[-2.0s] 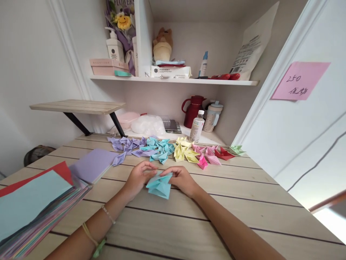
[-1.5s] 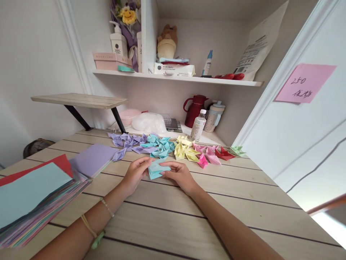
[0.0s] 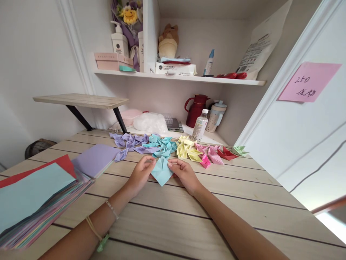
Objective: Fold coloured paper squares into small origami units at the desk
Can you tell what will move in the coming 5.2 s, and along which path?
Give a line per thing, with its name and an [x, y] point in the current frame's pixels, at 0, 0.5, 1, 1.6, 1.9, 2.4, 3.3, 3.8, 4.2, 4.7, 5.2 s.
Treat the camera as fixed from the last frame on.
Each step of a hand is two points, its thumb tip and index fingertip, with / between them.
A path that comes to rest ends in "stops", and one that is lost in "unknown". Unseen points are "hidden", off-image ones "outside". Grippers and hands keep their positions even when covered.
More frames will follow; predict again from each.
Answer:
left hand: [158, 163]/[155, 162] [157, 165]/[156, 167] [161, 171]/[161, 160] [161, 169]/[162, 164] [156, 161]/[156, 172] [158, 163]/[157, 165] [164, 173]/[161, 174] [165, 174]/[163, 174] [164, 174]/[161, 174] [165, 174]/[160, 172] [165, 174]/[160, 166]
right hand: [169, 165]/[166, 163] [169, 167]/[166, 159] [169, 167]/[165, 166] [167, 170]/[165, 162] [166, 170]/[164, 171] [168, 168]/[163, 165] [167, 169]/[171, 179] [165, 173]/[164, 169] [167, 173]/[174, 148] [165, 174]/[157, 171] [165, 176]/[158, 170]

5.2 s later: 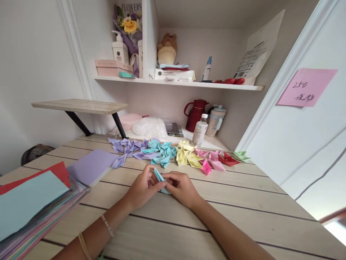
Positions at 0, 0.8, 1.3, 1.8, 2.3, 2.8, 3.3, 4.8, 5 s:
light blue folded origami unit: [160, 179] [161, 178] [166, 181] [164, 183] [159, 182] [164, 181] [163, 175] [161, 169] [161, 172]
left hand: [165, 182]/[159, 174] [164, 182]/[163, 172] [162, 175]/[162, 171] [165, 180]/[161, 176] [161, 176]/[158, 171] [162, 178]/[159, 176] [160, 175]/[159, 174] [159, 174]/[157, 171] [163, 180]/[162, 181]
right hand: [164, 184]/[157, 178] [165, 183]/[159, 179] [169, 177]/[161, 174] [167, 181]/[159, 173] [164, 189]/[159, 175] [168, 176]/[167, 176] [169, 176]/[166, 164] [167, 172]/[167, 177] [170, 169]/[167, 177]

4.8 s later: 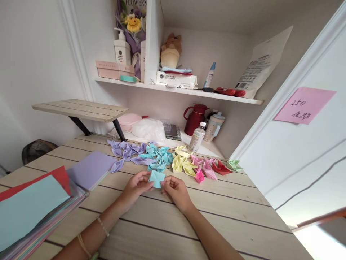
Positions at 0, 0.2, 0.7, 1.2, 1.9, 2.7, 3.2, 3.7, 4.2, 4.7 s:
light blue folded origami unit: [157, 178] [157, 181] [158, 181] [157, 185] [157, 188] [156, 184] [156, 187] [155, 188] [156, 186] [155, 184]
left hand: [155, 184]/[153, 179] [158, 189]/[157, 189] [154, 182]/[155, 184] [156, 186]/[156, 180] [156, 183]/[157, 187] [159, 190]/[159, 180] [160, 191]/[153, 169] [159, 192]/[154, 170] [158, 188]/[156, 172] [156, 189]/[154, 173]
right hand: [162, 183]/[162, 186] [165, 180]/[162, 186] [163, 182]/[159, 184] [163, 183]/[160, 183] [162, 190]/[157, 183] [160, 189]/[157, 175] [159, 188]/[157, 188] [160, 188]/[155, 182] [163, 185]/[159, 184] [161, 188]/[158, 187]

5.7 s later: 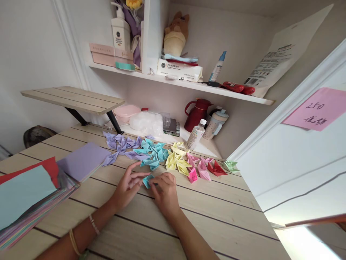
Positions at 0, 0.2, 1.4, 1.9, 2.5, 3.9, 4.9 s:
light blue folded origami unit: [147, 181] [152, 178] [150, 169] hidden hidden hidden hidden
light blue paper square: [22, 193] [22, 193] [22, 193] [20, 197] [119, 186] [136, 187] [134, 192]
left hand: [143, 180]/[141, 163] [146, 185]/[147, 170] [141, 180]/[143, 173] [131, 216]/[140, 198] unknown
right hand: [152, 183]/[150, 184] [154, 180]/[153, 181] [154, 177]/[153, 175] [47, 217]/[29, 196] [115, 211]/[107, 198] [131, 228]/[135, 211] [131, 229]/[136, 209]

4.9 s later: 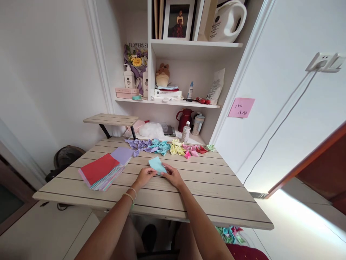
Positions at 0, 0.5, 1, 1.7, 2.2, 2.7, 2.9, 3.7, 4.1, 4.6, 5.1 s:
light blue paper square: [157, 166] [159, 167] [160, 168] [157, 167] [161, 160] [164, 158] [165, 161] stops
left hand: [158, 173]/[157, 175] [159, 174]/[158, 177] [159, 175]/[159, 176] [156, 171]/[153, 165] [160, 164]/[160, 166] [161, 161]/[162, 165] [162, 163]/[163, 165] [163, 170]/[163, 162] [163, 166]/[162, 161] [162, 164]/[159, 159] [162, 162]/[162, 164]
right hand: [162, 175]/[162, 169] [161, 174]/[161, 176] [163, 174]/[162, 175] [161, 173]/[165, 161] [164, 167]/[164, 168] [168, 162]/[171, 156] [166, 167]/[169, 157] [165, 172]/[165, 164] [167, 163]/[168, 167] [168, 163]/[167, 162] [167, 164]/[168, 167]

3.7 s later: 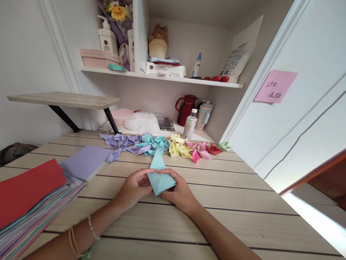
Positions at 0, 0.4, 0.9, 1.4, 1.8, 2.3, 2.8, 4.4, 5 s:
light blue paper square: [159, 177] [156, 169] [158, 171] [158, 174] [159, 178] [161, 183] [161, 182] [163, 182] [153, 194]
left hand: [156, 189]/[156, 172] [156, 182]/[154, 171] [154, 178]/[149, 166] [153, 175]/[153, 176] [154, 175]/[154, 177] [156, 178]/[156, 182] [156, 177]/[156, 181] [155, 176]/[155, 180] [154, 176]/[153, 173]
right hand: [158, 195]/[158, 176] [163, 177]/[164, 181] [164, 177]/[162, 172] [163, 180]/[165, 183] [166, 177]/[164, 187] [166, 176]/[167, 188] [169, 172]/[165, 173] [160, 184]/[159, 181] [160, 193]/[154, 184]

